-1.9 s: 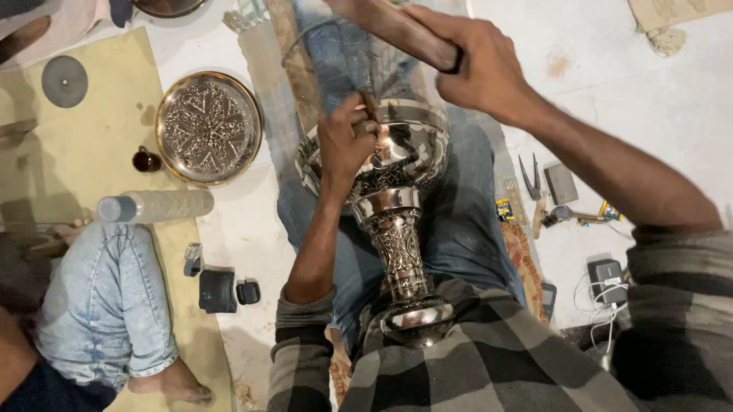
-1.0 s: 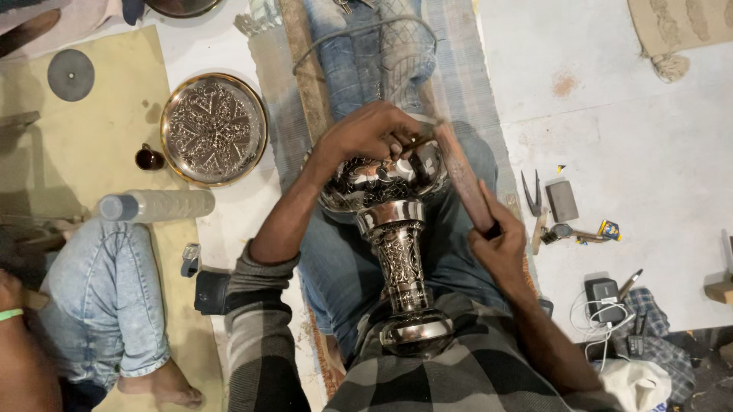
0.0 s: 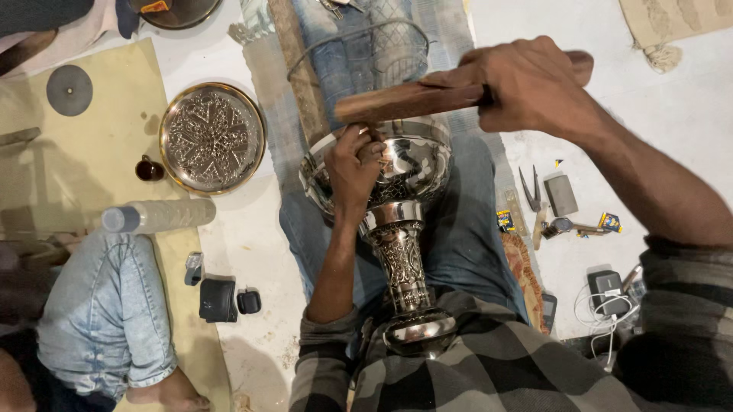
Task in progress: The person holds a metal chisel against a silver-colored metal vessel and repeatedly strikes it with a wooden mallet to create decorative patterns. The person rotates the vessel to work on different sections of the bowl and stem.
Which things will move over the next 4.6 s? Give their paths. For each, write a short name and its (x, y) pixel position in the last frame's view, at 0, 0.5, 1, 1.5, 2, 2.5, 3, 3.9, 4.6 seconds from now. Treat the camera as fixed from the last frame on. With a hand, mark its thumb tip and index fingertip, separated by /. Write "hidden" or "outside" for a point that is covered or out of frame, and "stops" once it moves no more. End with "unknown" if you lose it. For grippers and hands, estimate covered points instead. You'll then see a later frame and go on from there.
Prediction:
wooden mallet stick: (458, 92) (384, 79) (390, 95) (402, 70) (478, 128) (453, 187) (449, 190) (442, 124) (423, 57)
small metal chisel: (371, 133) (364, 139) (368, 139) (379, 128) (404, 133) (414, 145) (400, 132) (368, 128) (369, 127)
left hand: (374, 144)/(377, 124) (364, 148)/(363, 141) (371, 145)/(367, 137) (373, 144)/(386, 129) (394, 143)/(407, 140) (396, 157)/(415, 155) (388, 142)/(409, 128) (355, 143)/(368, 109) (369, 146)/(374, 124)
right hand: (492, 106)/(437, 70) (427, 96)/(366, 55) (398, 112)/(356, 77) (448, 112)/(407, 50) (478, 173)/(487, 117) (457, 230)/(476, 187) (448, 233)/(461, 192) (473, 165)/(457, 113) (472, 98)/(433, 47)

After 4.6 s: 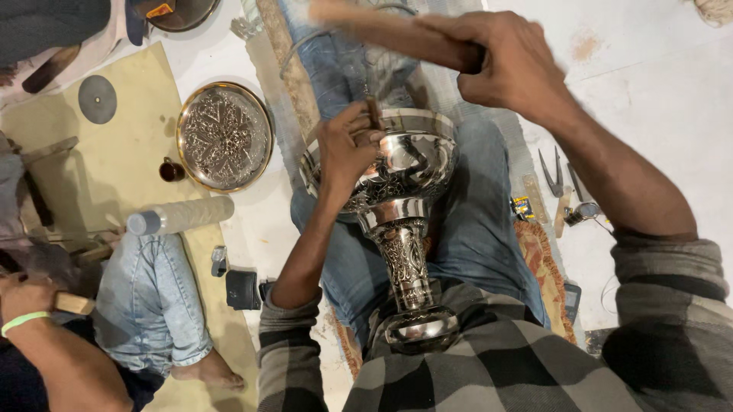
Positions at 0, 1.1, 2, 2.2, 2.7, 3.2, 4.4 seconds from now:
wooden mallet stick: (421, 41) (473, 165) (443, 118) (424, 94) (417, 75) (466, 81) (471, 178)
small metal chisel: (373, 117) (411, 126) (370, 128) (366, 127) (372, 125) (403, 117) (419, 126)
left hand: (375, 137)/(379, 113) (393, 136)/(424, 117) (375, 139)/(360, 111) (376, 139)/(364, 118) (378, 140)/(376, 124) (386, 138)/(401, 116) (396, 127)/(430, 118)
right hand: (478, 81)/(431, 30) (472, 206)/(485, 162) (478, 160)/(458, 109) (472, 128)/(439, 74) (446, 89)/(388, 57) (488, 134)/(466, 83) (467, 222)/(484, 181)

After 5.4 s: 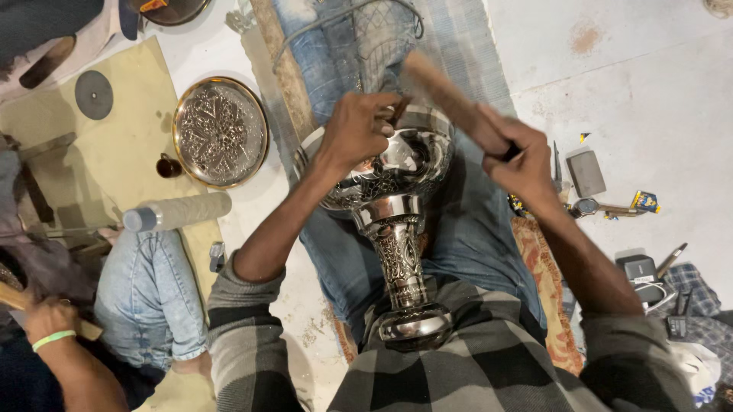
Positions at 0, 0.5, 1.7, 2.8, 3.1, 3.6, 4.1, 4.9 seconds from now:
wooden mallet stick: (463, 112) (445, 75) (420, 106) (371, 71) (434, 72) (543, 249) (471, 339) (558, 288)
small metal chisel: (397, 114) (383, 110) (353, 134) (371, 129) (322, 146) (385, 261) (375, 247) (360, 226)
left hand: (376, 131)/(399, 111) (378, 128)/(381, 93) (365, 146)/(359, 129) (369, 149)/(372, 127) (338, 148)/(325, 135) (385, 253)/(394, 254) (395, 228)/(431, 222) (364, 216)/(362, 215)
right hand: (490, 157)/(486, 100) (481, 120)/(450, 66) (471, 150)/(442, 92) (416, 98)/(360, 61) (456, 125)/(443, 58) (518, 276)/(496, 260) (402, 316)/(395, 296) (487, 272)/(482, 257)

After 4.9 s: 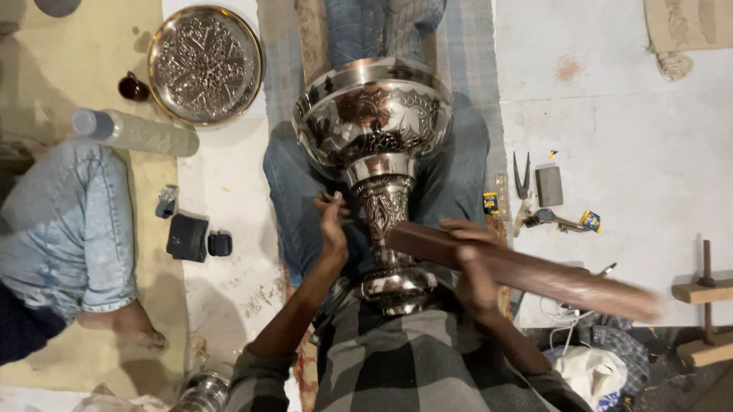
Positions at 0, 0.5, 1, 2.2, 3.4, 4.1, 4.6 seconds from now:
wooden mallet stick: (521, 271) (467, 206) (437, 157) (474, 134) (427, 172) (446, 158) (453, 149)
small metal chisel: (330, 203) (387, 98) (403, 112) (412, 134) hidden (416, 121) (421, 126)
left hand: (337, 192)/(333, 193) (385, 112)/(394, 93) (383, 121)/(409, 95) (381, 128)/(421, 124) (380, 143)/(413, 157) (400, 124)/(429, 111) (397, 122)/(427, 118)
right hand: (458, 251)/(458, 234) (429, 233)/(440, 229) (431, 202)/(447, 195) (455, 191)/(468, 184) (419, 193)/(433, 190) (412, 190)/(424, 183) (444, 195)/(454, 188)

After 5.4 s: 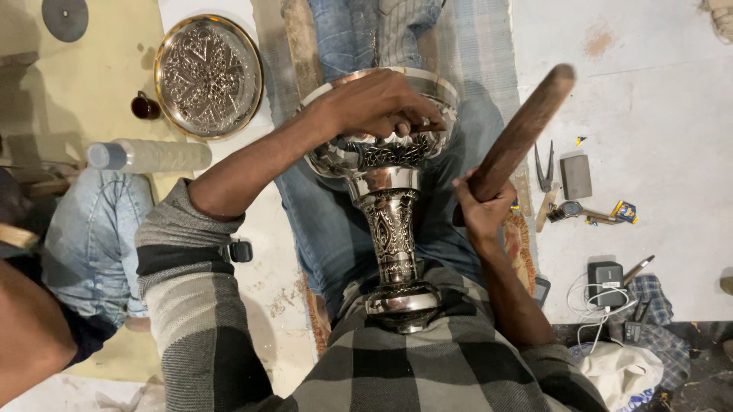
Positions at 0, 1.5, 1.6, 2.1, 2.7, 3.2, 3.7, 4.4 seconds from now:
wooden mallet stick: (513, 143) (494, 90) (448, 104) (428, 101) (439, 114) (490, 128) (572, 239) (508, 296)
small metal chisel: (426, 128) (400, 117) (397, 118) (391, 123) (394, 130) (414, 136) (308, 140) (374, 234)
left hand: (400, 119)/(441, 121) (378, 136)/(403, 112) (377, 134)/(398, 111) (378, 136)/(397, 109) (379, 130)/(406, 116) (383, 132)/(424, 128) (325, 146)/(307, 137) (377, 251)/(370, 226)
right hand: (458, 183)/(468, 181) (489, 152)/(498, 135) (494, 146)/(500, 124) (482, 135)/(492, 111) (482, 157)/(492, 133) (478, 178)/(488, 167) (475, 244)/(479, 234) (453, 289)/(442, 243)

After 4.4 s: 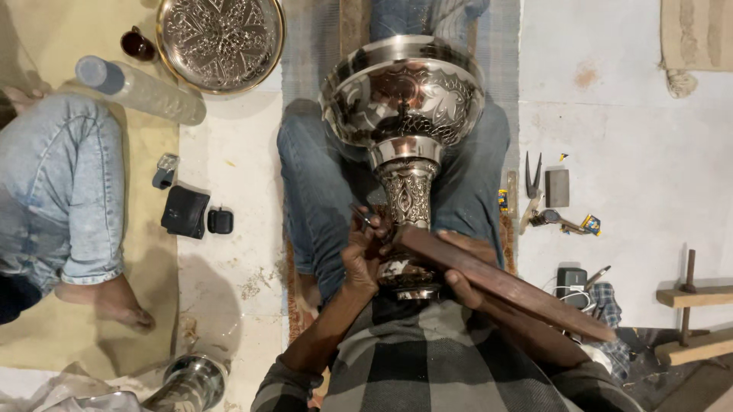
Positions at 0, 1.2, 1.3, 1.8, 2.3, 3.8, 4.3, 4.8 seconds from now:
wooden mallet stick: (502, 284) (554, 186) (500, 166) (440, 124) (416, 122) (453, 178) (473, 165) (441, 147)
small metal chisel: (366, 220) (394, 115) (401, 114) (395, 122) hidden (420, 149) (433, 138) (417, 141)
engraved silver metal vessel: (405, 153) (422, 151) stops
left hand: (369, 237)/(363, 211) (405, 128)/(401, 107) (405, 124)/(411, 103) (385, 134)/(399, 109) (375, 142)/(375, 141) (387, 132)/(433, 140) (399, 136)/(436, 131) (396, 133)/(429, 119)
right hand: (448, 276)/(442, 231) (477, 212)/(488, 200) (463, 209)/(471, 199) (465, 174)/(473, 150) (466, 156)/(480, 132) (433, 203)/(445, 201) (447, 200)/(461, 196) (456, 200)/(467, 187)

